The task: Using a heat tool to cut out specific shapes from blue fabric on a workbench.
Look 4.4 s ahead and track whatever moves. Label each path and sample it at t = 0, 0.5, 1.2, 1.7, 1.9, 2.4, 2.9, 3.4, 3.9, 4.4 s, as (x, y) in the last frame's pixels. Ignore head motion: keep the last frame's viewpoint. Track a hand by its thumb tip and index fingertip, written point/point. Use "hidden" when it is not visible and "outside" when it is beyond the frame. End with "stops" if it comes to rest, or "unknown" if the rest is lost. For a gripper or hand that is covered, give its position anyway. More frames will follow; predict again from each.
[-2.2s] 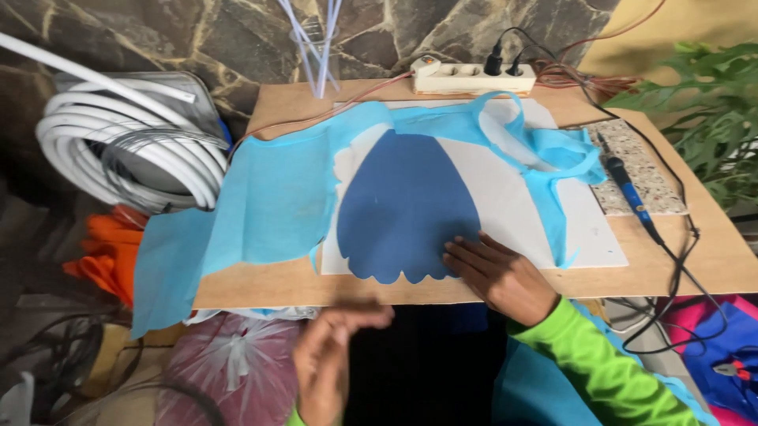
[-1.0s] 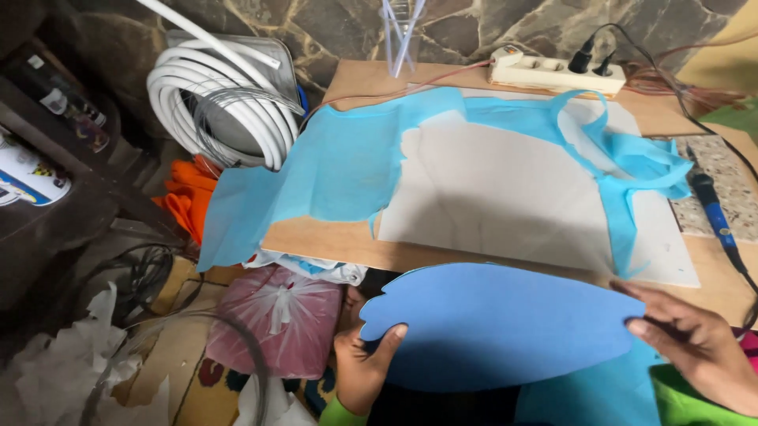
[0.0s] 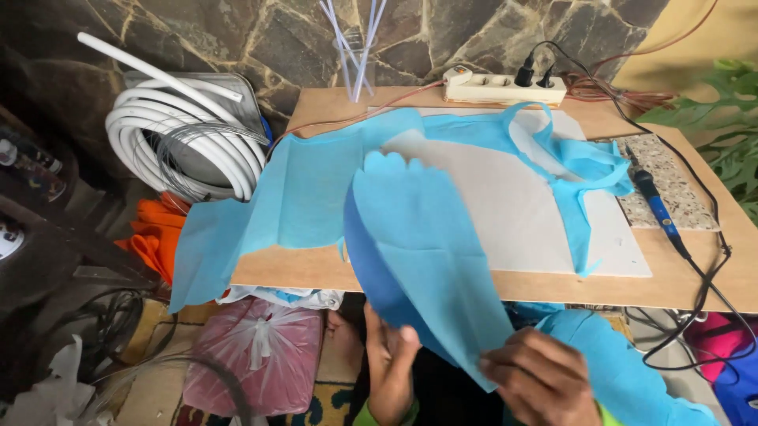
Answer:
dark blue petal template: (377, 278) (418, 332) (382, 245) (415, 217) stops
light blue fabric petal: (432, 254) (490, 290) (710, 278) (640, 358) (619, 382) outside (557, 384) outside (608, 423) (589, 403)
left hand: (407, 327)/(383, 284) (366, 318)/(370, 310) (319, 256)/(316, 246) (504, 336)/(440, 253) (572, 356)/(507, 271) (511, 322)/(508, 322) (555, 328)/(553, 331) (500, 362)/(498, 348) (565, 347)/(570, 319) (516, 355)/(504, 335)
right hand: (484, 378)/(482, 370) (547, 318)/(556, 303) outside/(690, 240) unknown

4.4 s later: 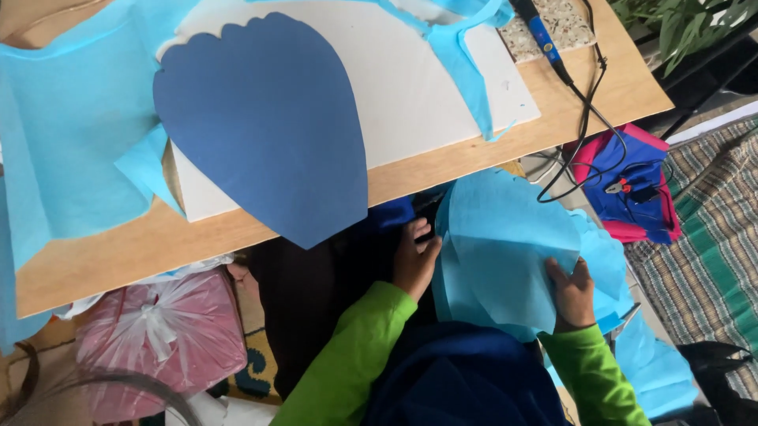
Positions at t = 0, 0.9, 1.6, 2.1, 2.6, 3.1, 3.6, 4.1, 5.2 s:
light blue fabric petal: (507, 254) (508, 248) (506, 233) (510, 234) (512, 232) (515, 235) (504, 233) (517, 233) (520, 234)
stack of light blue fabric petals: (491, 278) (458, 263) (446, 248) (452, 242) (446, 244) (442, 245) (429, 243) (448, 250) (461, 244)
left hand: (437, 238)/(422, 221) (463, 294)/(461, 295) (443, 276)/(441, 260) (456, 271)/(454, 269) (456, 280)/(441, 297) (459, 281)/(444, 298) (484, 303)/(489, 281) (441, 281)/(418, 264) (461, 283)/(468, 283)
right hand: (548, 255)/(561, 248) (496, 303)/(491, 282) (491, 273)/(497, 267) (496, 273)/(485, 273) (496, 270)/(508, 258) (513, 267)/(517, 267) (488, 278)/(489, 268) (511, 264)/(518, 254) (523, 267)/(535, 255)

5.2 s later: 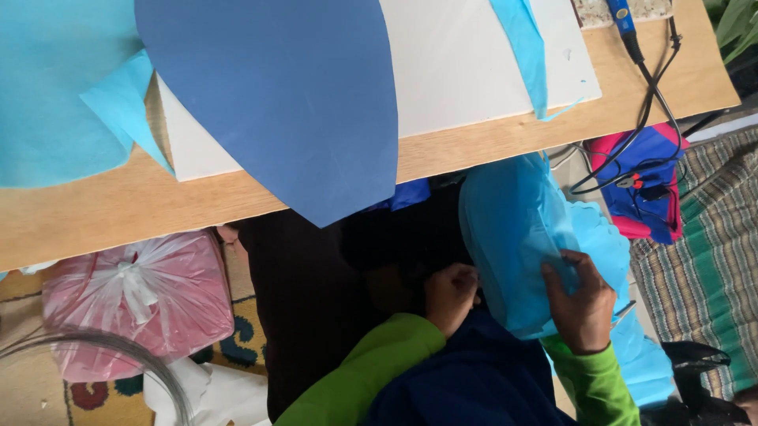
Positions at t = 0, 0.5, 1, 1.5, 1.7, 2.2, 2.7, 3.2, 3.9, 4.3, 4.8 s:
light blue fabric petal: (548, 231) (553, 229) (543, 225) (536, 228) (537, 226) (540, 222) (542, 223) (540, 232) (565, 239) (541, 245) (541, 245)
stack of light blue fabric petals: (509, 246) (512, 244) (504, 238) (501, 244) (501, 242) (498, 241) (501, 244) (501, 244) (529, 242) (529, 251) (529, 251)
left hand: (474, 276)/(481, 275) (501, 276)/(500, 284) (523, 303)/(527, 270) (473, 288)/(481, 274) (490, 284)/(497, 270) (530, 335)/(537, 312) (478, 289)/(475, 287) (472, 257)/(465, 246) (511, 231)/(507, 235) (503, 202)/(493, 204) (482, 266)/(466, 221)
right hand: (547, 267)/(562, 255) (543, 270)/(562, 260) (522, 267)/(537, 253) (532, 265)/(533, 266) (531, 265)/(532, 267) (516, 271)/(542, 253) (524, 267)/(535, 254) (501, 279)/(531, 243) (520, 246)/(544, 208) (508, 245)/(526, 196) (498, 262)/(522, 210)

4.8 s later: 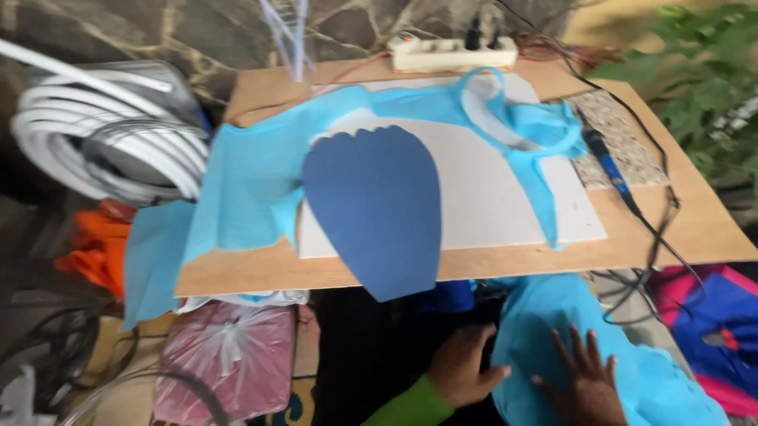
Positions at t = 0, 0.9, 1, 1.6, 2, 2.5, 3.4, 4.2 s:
dark blue petal template: (377, 207) (410, 168) (466, 145) (348, 116) (374, 210) (359, 219) (344, 216) (378, 205)
large light blue fabric sheet: (251, 183) (215, 186) (216, 177) (299, 209) (334, 141) stops
left hand: (506, 370)/(494, 328) (238, 156)/(247, 180) (247, 122)/(256, 161) (511, 237)/(499, 208) (350, 243)/(357, 219) (299, 237)/(284, 202) (286, 238)/(264, 205) (279, 240)/(252, 202)
right hand: (534, 382)/(554, 332) (481, 223)/(462, 201) (538, 210)/(538, 186) (506, 198)/(445, 186) (482, 203)/(432, 199) (459, 215)/(452, 170) (423, 190)/(432, 170) (458, 185)/(471, 169)

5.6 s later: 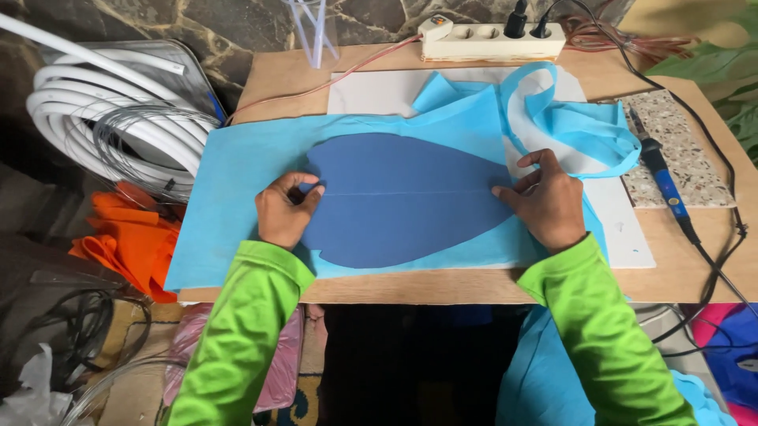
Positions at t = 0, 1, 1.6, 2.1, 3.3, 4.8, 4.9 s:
large light blue fabric sheet: (349, 128) (349, 128) (349, 128) (393, 126) (397, 125) stops
left hand: (318, 190)/(313, 179) (317, 190)/(316, 187) (323, 188)/(319, 161) (454, 209)/(463, 182) (457, 200)/(456, 168) (494, 219)/(502, 186) (493, 222)/(500, 189)
right hand: (502, 190)/(523, 170) (495, 190)/(505, 178) (499, 189)/(506, 180) (537, 174)/(527, 165) (526, 155)/(518, 155) (666, 174)/(666, 164) (735, 178)/(715, 148)

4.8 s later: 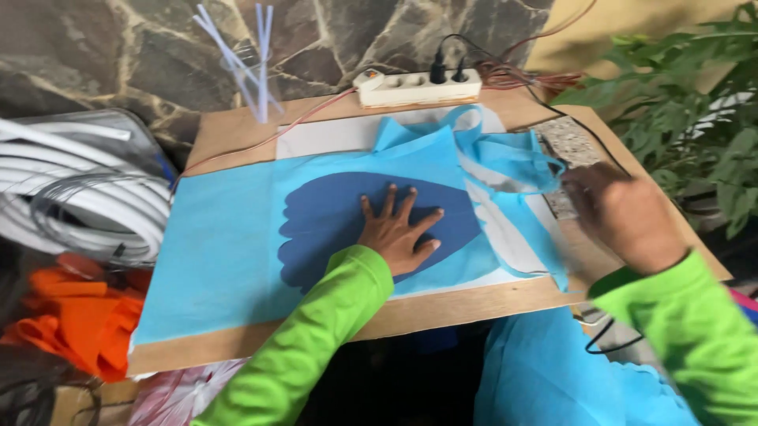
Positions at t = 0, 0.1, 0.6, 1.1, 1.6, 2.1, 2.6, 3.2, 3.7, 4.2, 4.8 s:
blue soldering iron: (576, 192) (576, 192) (575, 196) (624, 186) (517, 192) (499, 195) (498, 195) (499, 194) (498, 195) (498, 195) (555, 194)
left hand: (438, 243)/(442, 211) (438, 245)/(441, 215) (444, 248)/(468, 216) (464, 243)/(469, 215) (460, 242)/(468, 216) (460, 239)/(471, 210) (457, 244)/(467, 210) (451, 249)/(465, 207) (447, 252)/(463, 207) (443, 252)/(462, 207) (446, 240)/(459, 214)
right hand: (571, 186)/(570, 177) (626, 183)/(606, 160) (584, 194)/(571, 191) (631, 182)/(623, 175) (503, 211)/(504, 203) (487, 214)/(487, 210) (488, 213)/(486, 209) (487, 213)/(487, 209) (485, 213)/(486, 208) (488, 215)/(489, 208) (543, 206)/(532, 173)

